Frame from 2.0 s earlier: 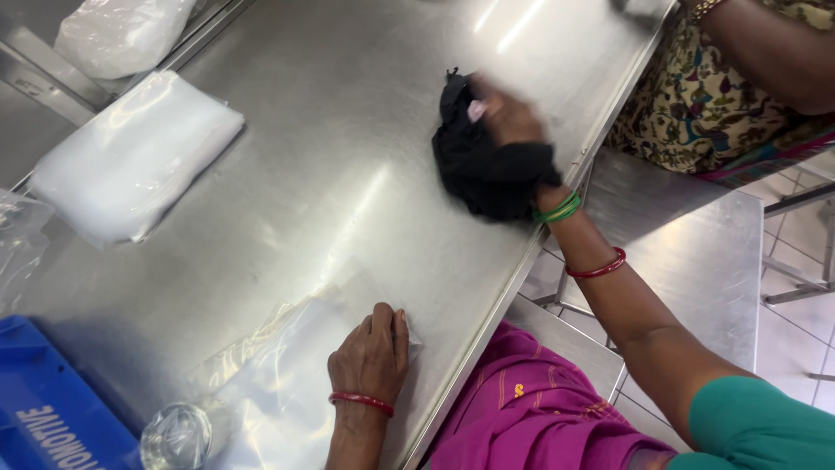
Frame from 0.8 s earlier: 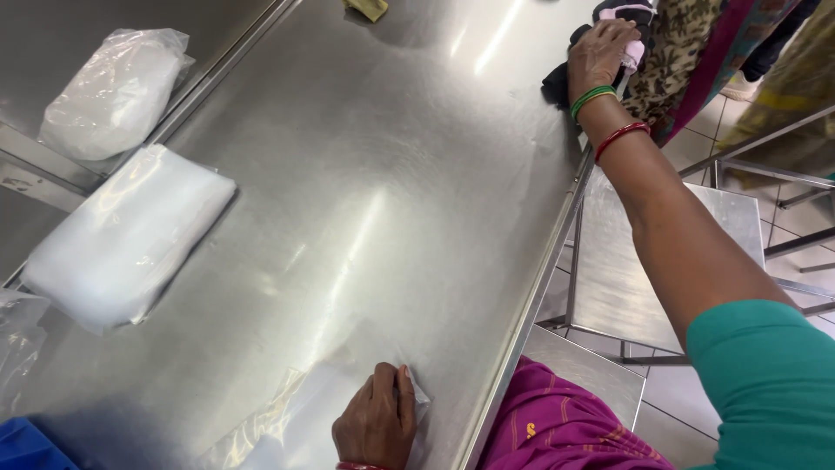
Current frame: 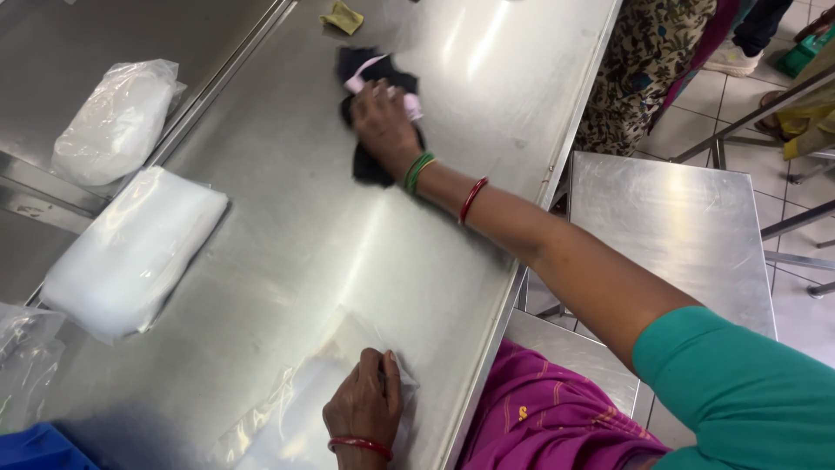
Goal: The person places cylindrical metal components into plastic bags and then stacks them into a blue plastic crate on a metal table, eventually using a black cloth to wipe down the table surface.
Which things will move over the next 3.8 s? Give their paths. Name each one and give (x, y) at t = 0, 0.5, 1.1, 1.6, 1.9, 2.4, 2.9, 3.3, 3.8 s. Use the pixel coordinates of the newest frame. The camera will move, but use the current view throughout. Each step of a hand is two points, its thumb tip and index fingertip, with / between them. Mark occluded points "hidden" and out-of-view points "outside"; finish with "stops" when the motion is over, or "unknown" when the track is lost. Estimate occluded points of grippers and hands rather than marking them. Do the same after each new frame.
black and pink cloth: (378, 115) (318, 194) (316, 201) stops
left hand: (387, 352)/(381, 372) (383, 354)/(377, 374) (373, 356)/(370, 378) (371, 356)/(368, 378) (371, 355)/(367, 377) (366, 360)/(362, 373) (370, 356)/(367, 378) (363, 355)/(360, 361) (368, 373)/(360, 384)
right hand: (366, 114)/(363, 94) (302, 164)/(300, 164) (299, 235)/(280, 193) (294, 234)/(282, 200) stops

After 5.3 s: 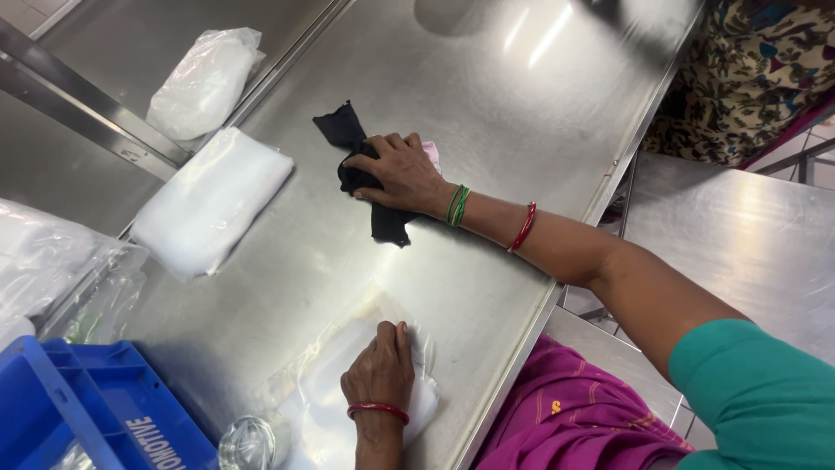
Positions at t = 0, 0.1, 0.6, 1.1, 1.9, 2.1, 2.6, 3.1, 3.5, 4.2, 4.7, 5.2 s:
black and pink cloth: (374, 174) (374, 173) (381, 169) (384, 169) (341, 150) (331, 172) stops
shiny metal cylinder: hidden hidden hidden hidden (447, 111) (447, 111) (437, 236) (426, 303) (421, 317) (434, 290) (415, 266) (346, 251)
shiny metal cylinder: hidden hidden hidden hidden hidden hidden hidden (416, 187) (416, 187) (416, 187) (416, 187) (440, 150)
small clear plastic bag: (346, 385) (346, 385) (346, 385) (346, 385) (346, 385) (351, 386) (371, 337) (391, 332) (432, 303) (437, 282) (416, 262) (345, 249)
small clear plastic bag: hidden hidden hidden hidden hidden hidden hidden hidden hidden (306, 457) (306, 457) (317, 425)
left hand: (401, 325)/(393, 349) (399, 325)/(392, 349) (402, 325)/(395, 346) (405, 327)/(398, 351) (424, 337)/(415, 347) (418, 346)/(413, 355) (430, 317)/(428, 326) (404, 303)/(408, 315) (406, 282)/(415, 298) (459, 290)/(422, 285) (453, 377)/(408, 350) (417, 386)/(413, 394)
right hand: (357, 200)/(349, 166) (356, 199)/(348, 166) (361, 199)/(353, 165) (361, 197)/(355, 165) (315, 150)/(313, 114) (329, 95)/(331, 46) (444, 256)/(428, 199) (422, 283)/(433, 256) (431, 332)/(403, 283) (465, 312)/(448, 285) (385, 254)/(390, 232) (449, 178)/(440, 125)

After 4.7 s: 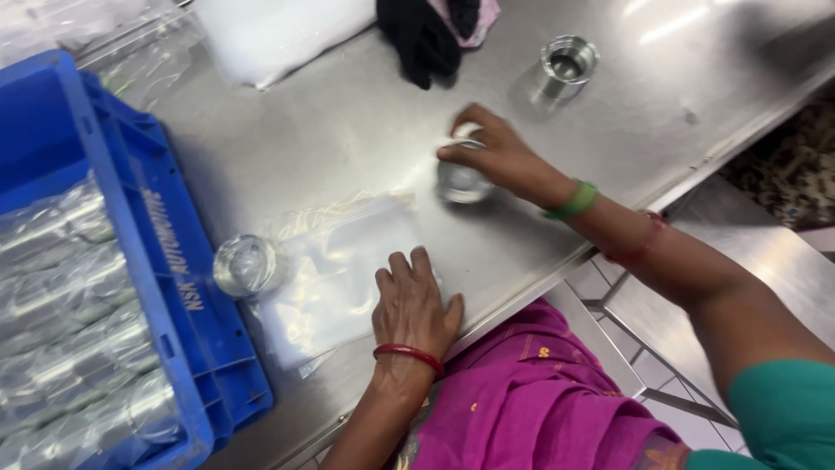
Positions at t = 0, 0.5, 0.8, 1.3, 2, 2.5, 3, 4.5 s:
shiny metal cylinder: (463, 176) (396, 130) stops
shiny metal cylinder: (565, 69) (552, 67) (508, 169) (389, 270) (413, 259) (447, 220) (484, 182) (372, 156)
shiny metal cylinder: hidden hidden hidden hidden (500, 71) (500, 71) (500, 71) (389, 260)
small clear plastic bag: (463, 174) (396, 128) stops
small clear plastic bag: (339, 277) (338, 269) (332, 267) (325, 294) (405, 263) (442, 217) (481, 183) (371, 155)
small clear plastic bag: hidden hidden hidden hidden hidden (330, 283) (330, 283) (388, 254)
left hand: (448, 296)/(417, 253) (409, 290)/(401, 296) (412, 275)/(394, 275) (378, 258)/(388, 267) (433, 269)/(413, 246) (462, 228)/(428, 208) (463, 281)/(418, 230) (380, 245)/(387, 247)
right hand: (440, 149)/(451, 132) (528, 109)/(547, 48) (496, 224)/(499, 129) (407, 277)/(400, 209) (429, 262)/(418, 231) (477, 246)/(464, 230) (467, 158)/(485, 128) (399, 276)/(388, 218)

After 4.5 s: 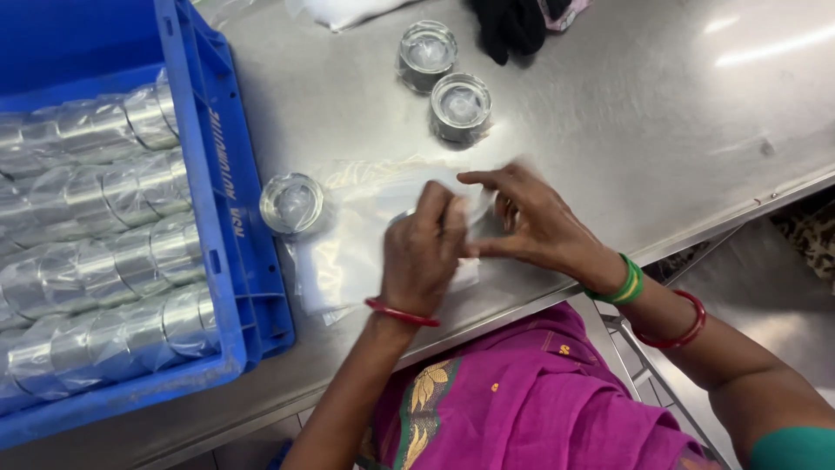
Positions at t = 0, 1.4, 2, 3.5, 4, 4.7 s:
shiny metal cylinder: (461, 107) (461, 107) (461, 107) (461, 107) (461, 107) (440, 124)
shiny metal cylinder: (472, 211) (570, 116) (467, 89) outside outside (29, 161)
small clear plastic bag: (461, 104) (461, 104) (461, 104) (461, 104) (461, 104) (440, 122)
small clear plastic bag: (463, 209) (569, 116) (467, 89) outside outside (33, 162)
left hand: (462, 197)/(463, 202) (492, 270)/(464, 220) (465, 244)/(444, 211) outside outside (37, 114)/(33, 119)
right hand: (467, 234)/(466, 175) (563, 91)/(579, 76) (456, 139)/(472, 44) (476, 167)/(454, 133) (473, 182)/(451, 149) (459, 133)/(454, 77)

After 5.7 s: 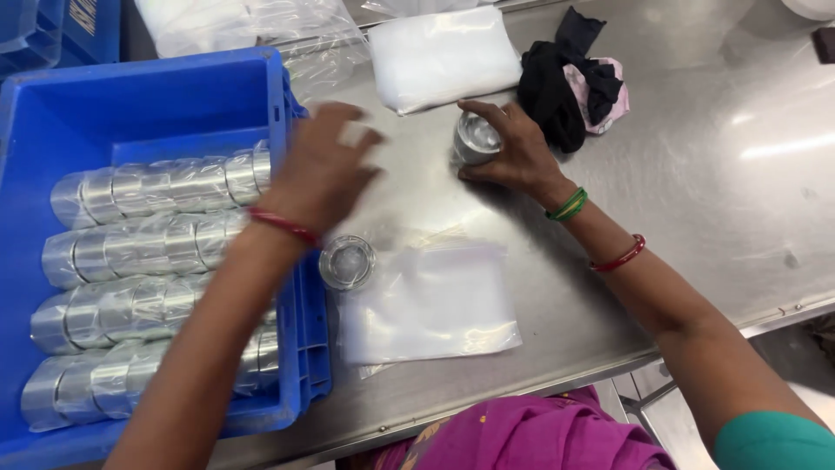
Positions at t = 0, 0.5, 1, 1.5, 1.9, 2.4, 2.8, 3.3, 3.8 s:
black and pink cloth: (571, 86) (571, 86) (571, 86) (571, 86) (571, 86) (571, 86) (563, 45) outside hidden
shiny metal cylinder: (470, 154) (483, 193) (242, 84) (254, 83) (247, 91) (283, 69) stops
shiny metal cylinder: (478, 134) (471, 164) (209, 77) (235, 94) (227, 100) (248, 90) stops
small clear plastic bag: (470, 154) (483, 193) (242, 84) (254, 83) (247, 91) (283, 69) stops
small clear plastic bag: (478, 133) (471, 164) (209, 77) (235, 94) (227, 100) (248, 90) stops
left hand: (378, 178)/(381, 140) (478, 184)/(460, 137) (223, 78)/(165, 56) (262, 81)/(225, 87) (258, 92)/(224, 90) (274, 138)/(279, 110) (283, 145)/(281, 110) (284, 167)/(275, 122) (282, 171)/(275, 124)
right hand: (463, 179)/(461, 105) (491, 183)/(477, 147) (543, 182)/(534, 160) (542, 187)/(542, 171) (535, 178)/(533, 160) (601, 115)/(608, 107) (570, 70)/(584, 42) (571, 6)/outside (597, 141)/(597, 131)

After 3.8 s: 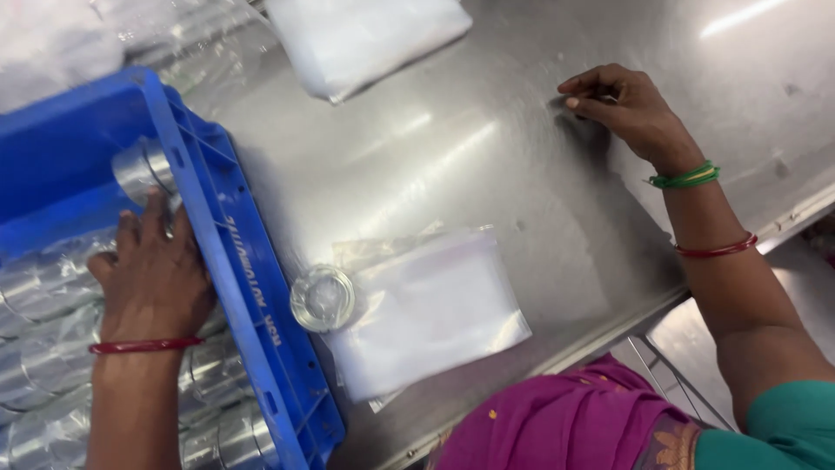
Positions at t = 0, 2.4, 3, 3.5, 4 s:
right hand: (568, 103)/(565, 90) (736, 232)/(730, 245) (775, 220)/(748, 236) (743, 193)/(722, 209) (557, 195)/(557, 187)

